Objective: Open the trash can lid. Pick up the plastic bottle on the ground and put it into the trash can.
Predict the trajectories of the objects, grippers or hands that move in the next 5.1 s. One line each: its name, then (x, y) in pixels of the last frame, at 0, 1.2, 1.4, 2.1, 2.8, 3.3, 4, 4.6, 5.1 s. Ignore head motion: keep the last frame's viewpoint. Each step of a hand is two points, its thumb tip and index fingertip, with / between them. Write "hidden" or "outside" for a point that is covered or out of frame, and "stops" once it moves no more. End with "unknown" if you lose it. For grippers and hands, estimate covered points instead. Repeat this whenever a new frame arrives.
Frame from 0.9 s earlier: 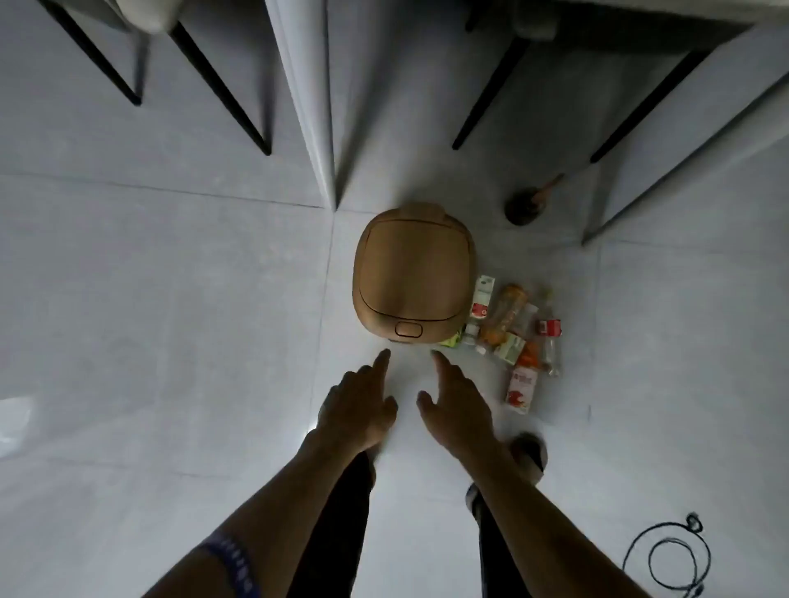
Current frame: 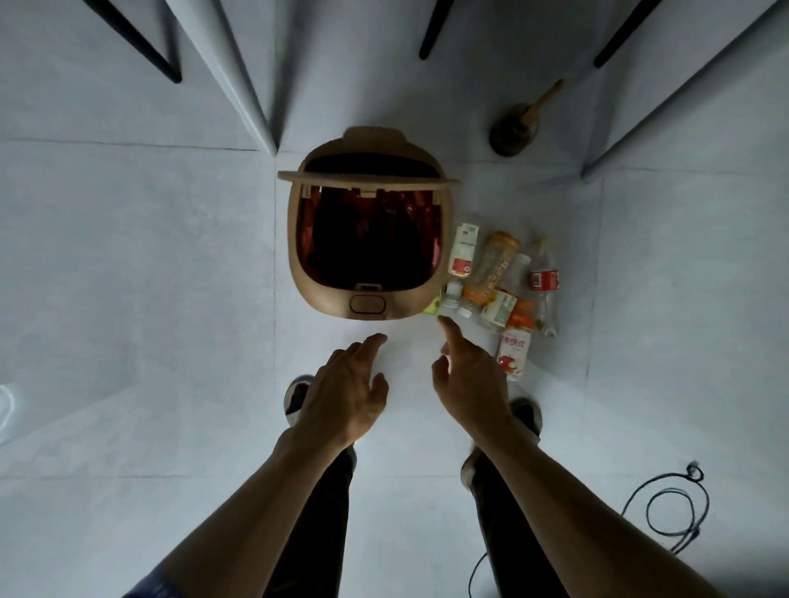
green plastic bottle: (433, 305) (440, 336) (456, 351) (342, 248) (334, 247) stops
orange bottle with orange cap: (514, 343) (494, 363) (499, 355) (401, 248) (396, 233) stops
clear cola bottle with red label and yellow cap: (544, 286) (544, 286) (544, 286) (544, 286) (544, 286) (544, 286) (705, 275) (580, 275) (381, 231)
clear bottle with green-yellow label and white cap: (502, 302) (502, 302) (502, 302) (502, 302) (502, 302) (502, 302) (549, 293) (477, 283) (345, 226)
left hand: (392, 371)/(387, 327) (468, 358)/(444, 336) (490, 377)/(456, 342) (364, 293)/(333, 236) (409, 332)/(408, 300) (582, 312)/(564, 284) (597, 298)/(581, 278) (520, 297)/(495, 250) (350, 252)/(319, 212)
right hand: (440, 356)/(449, 314) (478, 366)/(505, 350) (473, 377)/(502, 339) (373, 289)/(416, 232) (457, 338)/(491, 287) (658, 291)/(679, 265) (658, 299)/(672, 299) (518, 329)/(522, 288) (364, 270)/(385, 201)

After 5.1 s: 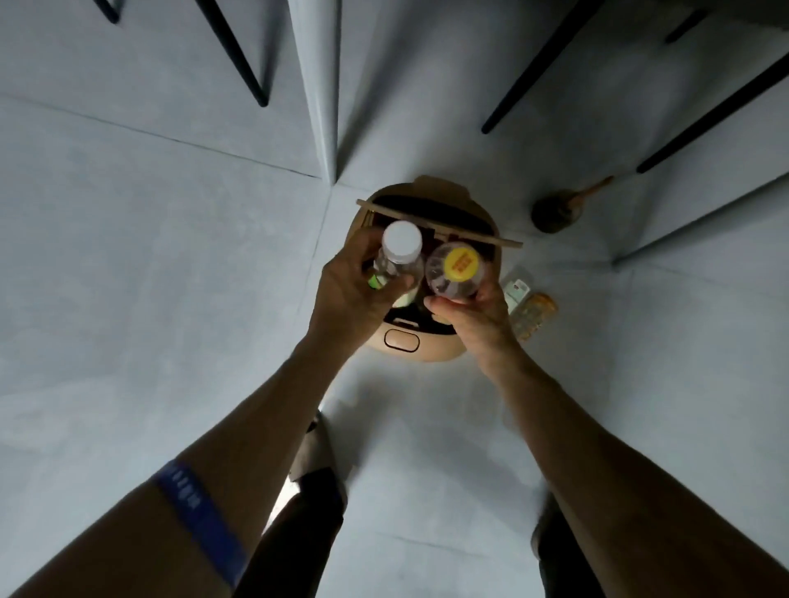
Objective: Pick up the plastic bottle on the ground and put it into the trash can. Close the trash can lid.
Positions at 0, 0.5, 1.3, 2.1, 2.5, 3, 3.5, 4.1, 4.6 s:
clear cola bottle with red label and yellow cap: (455, 273) (480, 291) hidden hidden hidden hidden hidden hidden hidden
clear bottle with green-yellow label and white cap: (397, 261) (390, 235) stops
clear bottle with white and red label: (515, 293) (515, 293) (493, 322) (392, 294) (416, 298) (432, 286) (410, 274) (402, 277) (396, 270)
orange-labelled bottle with white cap: (533, 316) (533, 316) (525, 366) (481, 296) (447, 273) stops
left hand: (414, 285)/(393, 243) (516, 387)/(510, 333) (505, 354)/(479, 348) (397, 313)/(376, 273) (426, 342)/(417, 291) (423, 341)/(416, 311) (380, 329)/(380, 301) (370, 320)/(373, 300) (340, 301)/(330, 255)
right hand: (419, 306)/(453, 247) (536, 375)/(560, 339) (539, 382)/(532, 358) (465, 328)/(506, 276) (469, 335)/(493, 278) (458, 322)/(474, 297) (403, 316)/(426, 274) (408, 301)/(408, 269) (478, 267)/(502, 216)

